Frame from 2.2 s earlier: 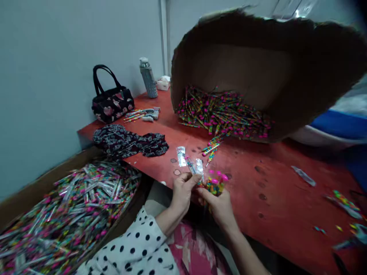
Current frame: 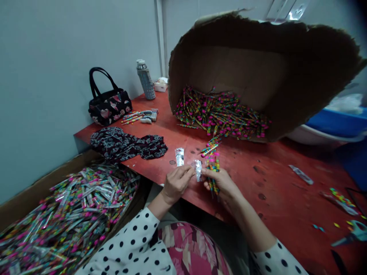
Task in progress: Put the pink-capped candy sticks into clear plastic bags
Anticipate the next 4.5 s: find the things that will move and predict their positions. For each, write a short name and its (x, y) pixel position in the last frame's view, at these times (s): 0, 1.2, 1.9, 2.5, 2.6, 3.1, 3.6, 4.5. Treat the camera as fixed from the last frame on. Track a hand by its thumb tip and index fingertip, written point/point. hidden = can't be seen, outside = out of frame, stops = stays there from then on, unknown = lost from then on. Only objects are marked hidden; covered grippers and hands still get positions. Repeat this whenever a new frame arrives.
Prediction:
bunch of pink-capped candy sticks: (213, 173) (211, 187) (211, 188) (216, 188) (214, 187) (217, 180) (225, 174) (221, 164)
clear plastic bag: (194, 168) (189, 165) (192, 163) (193, 168) (196, 172) (134, 168) hidden hidden
clear plastic bag: (198, 171) (198, 171) (198, 171) (198, 171) (198, 171) (198, 171) (200, 170) (206, 175)
left hand: (191, 176)/(196, 171) (191, 164)/(190, 168) (198, 167)/(197, 171) (200, 175)/(197, 175) (202, 177)/(198, 177) (140, 172)/(150, 166) (200, 175)/(200, 176) (202, 176)/(203, 170)
right hand: (200, 168)/(202, 173) (202, 195)/(207, 196) (202, 192)/(203, 190) (200, 192)/(204, 196) (200, 190)/(204, 193) (201, 181)/(204, 183) (212, 176)/(217, 181) (206, 166)/(212, 167)

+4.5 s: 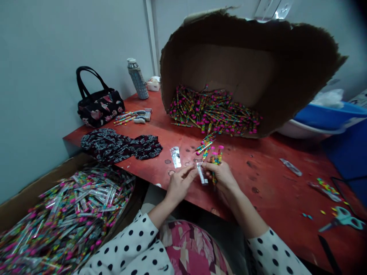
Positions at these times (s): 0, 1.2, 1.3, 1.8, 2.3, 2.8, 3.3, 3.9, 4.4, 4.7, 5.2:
bunch of pink-capped candy sticks: (216, 161) (212, 186) (213, 184) (215, 185) (231, 180) (222, 171) (208, 157) (206, 189) (209, 188) (215, 183) (216, 179)
clear plastic bag: (201, 173) (194, 162) (198, 168) (195, 169) (135, 166) hidden hidden hidden hidden hidden hidden
clear plastic bag: hidden hidden hidden hidden hidden (175, 156) (191, 169) (187, 164) (190, 163) (197, 168) (191, 169)
left hand: (198, 174)/(199, 168) (203, 171)/(201, 174) (206, 174)/(203, 179) (202, 176)/(201, 179) (126, 174)/(149, 165) (180, 160)/(179, 160) (192, 170)/(193, 168) (189, 161)/(188, 165) (195, 164)/(192, 168) (202, 173)/(201, 177) (199, 176)/(199, 181)
right hand: (202, 164)/(207, 164) (203, 187)/(205, 191) (203, 186)/(205, 190) (200, 186)/(202, 190) (213, 175)/(216, 178) (210, 169)/(211, 174) (195, 162)/(201, 161) (199, 192)/(200, 195) (201, 190)/(199, 189) (200, 184)/(205, 177) (199, 183)/(202, 182)

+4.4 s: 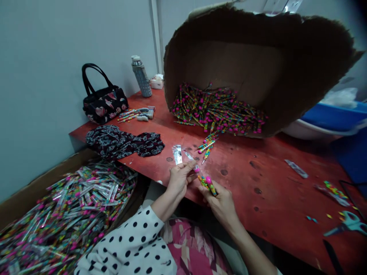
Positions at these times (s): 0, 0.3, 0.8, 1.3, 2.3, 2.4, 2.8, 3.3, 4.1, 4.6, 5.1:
bunch of pink-capped candy sticks: (210, 186) (216, 181) (217, 178) (216, 174) (206, 155) (206, 155) (202, 182) (204, 179) (192, 168) hidden hidden
clear plastic bag: (191, 160) (198, 166) (192, 167) (111, 168) hidden hidden hidden hidden hidden hidden hidden
clear plastic bag: hidden hidden hidden hidden (194, 165) (192, 165) (187, 161) (189, 161) (192, 168) hidden hidden
left hand: (196, 162)/(193, 166) (203, 172)/(202, 175) (201, 174)/(200, 180) (146, 164)/(154, 156) (197, 171)/(198, 175) (197, 169)/(197, 173) (190, 161)/(189, 163) (198, 166)/(196, 169) (200, 176)/(196, 179) (99, 171)/(124, 163) (180, 167)/(182, 168)
right hand: (202, 188)/(200, 187) (201, 183)/(206, 176) (200, 181)/(203, 180) (205, 174)/(203, 179) (194, 158)/(201, 157) (198, 156)/(201, 158) (203, 188)/(199, 183) (204, 185)/(205, 181) (199, 182)/(202, 181) (210, 156)/(205, 155) (203, 150)/(201, 150)

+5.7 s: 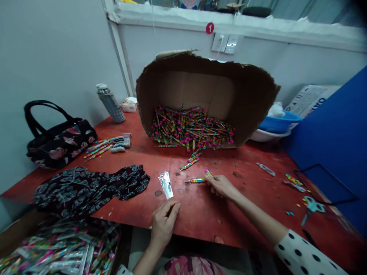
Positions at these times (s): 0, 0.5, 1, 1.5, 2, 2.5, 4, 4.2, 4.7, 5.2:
bunch of pink-capped candy sticks: (210, 176) (203, 166) (197, 164) (194, 160) (194, 152) (203, 154) (196, 166) (189, 179) (181, 174) (177, 170)
clear plastic bag: hidden hidden hidden hidden hidden hidden (165, 186) (172, 182) (171, 181) (165, 189)
left hand: (178, 206)/(180, 206) (177, 207)/(181, 207) (178, 207)/(182, 207) (179, 207)/(183, 208) (179, 207)/(183, 207) (180, 208)/(184, 207) (167, 186)/(168, 185) (170, 190)/(173, 182) (172, 188)/(174, 186) (165, 188)/(168, 192)
right hand: (206, 174)/(209, 186) (200, 169)/(201, 168) (196, 168)/(201, 169) (196, 158)/(193, 158) (197, 156)/(195, 151) (201, 156)/(206, 158) (189, 172)/(191, 167) (180, 180)/(180, 179) (173, 179)/(175, 175) (170, 180)/(173, 176)

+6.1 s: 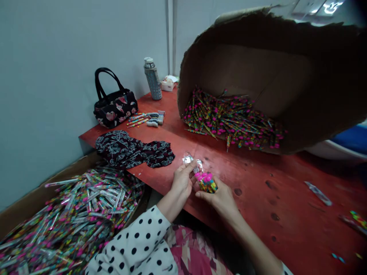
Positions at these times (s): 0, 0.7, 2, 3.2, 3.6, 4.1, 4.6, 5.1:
bunch of pink-capped candy sticks: hidden (213, 187) (217, 194) (231, 182) (222, 171) (224, 168) (221, 190) (224, 192)
clear plastic bag: (192, 163) (194, 167) (195, 172) hidden hidden hidden hidden hidden
clear plastic bag: (199, 166) (199, 166) (199, 166) (202, 168) (212, 176) (209, 177) (203, 168) (208, 171)
left hand: (196, 161)/(195, 163) (196, 165)/(194, 168) (196, 170)/(194, 171) (206, 178)/(205, 175) (209, 186)/(212, 177) (208, 176)/(206, 180) (204, 166)/(201, 170) (209, 172)/(207, 174)

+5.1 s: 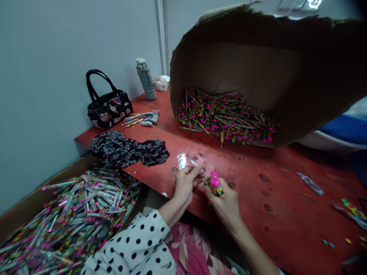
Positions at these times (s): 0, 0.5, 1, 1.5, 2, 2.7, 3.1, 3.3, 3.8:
bunch of pink-capped candy sticks: (215, 186) (213, 186) (215, 178) (215, 171) (206, 162) (205, 187) (212, 187) (210, 184) (203, 183)
clear plastic bag: (194, 164) (191, 167) (143, 170) hidden hidden hidden hidden hidden hidden
clear plastic bag: hidden hidden hidden (182, 164) (192, 170) (186, 161) (190, 163) (193, 167) (179, 172)
left hand: (200, 167)/(199, 169) (197, 171)/(196, 175) (147, 174)/(159, 168) (185, 167)/(185, 166) (191, 172)/(193, 172) (190, 161)/(190, 165) (197, 169)/(197, 172) (197, 172)/(197, 176) (178, 174)/(179, 176)
right hand: (206, 186)/(207, 183) (201, 186)/(204, 186) (203, 178)/(204, 176) (203, 174)/(205, 172) (195, 164)/(198, 164) (197, 192)/(197, 191) (199, 188)/(201, 184) (199, 186)/(200, 181) (192, 184)/(194, 181)

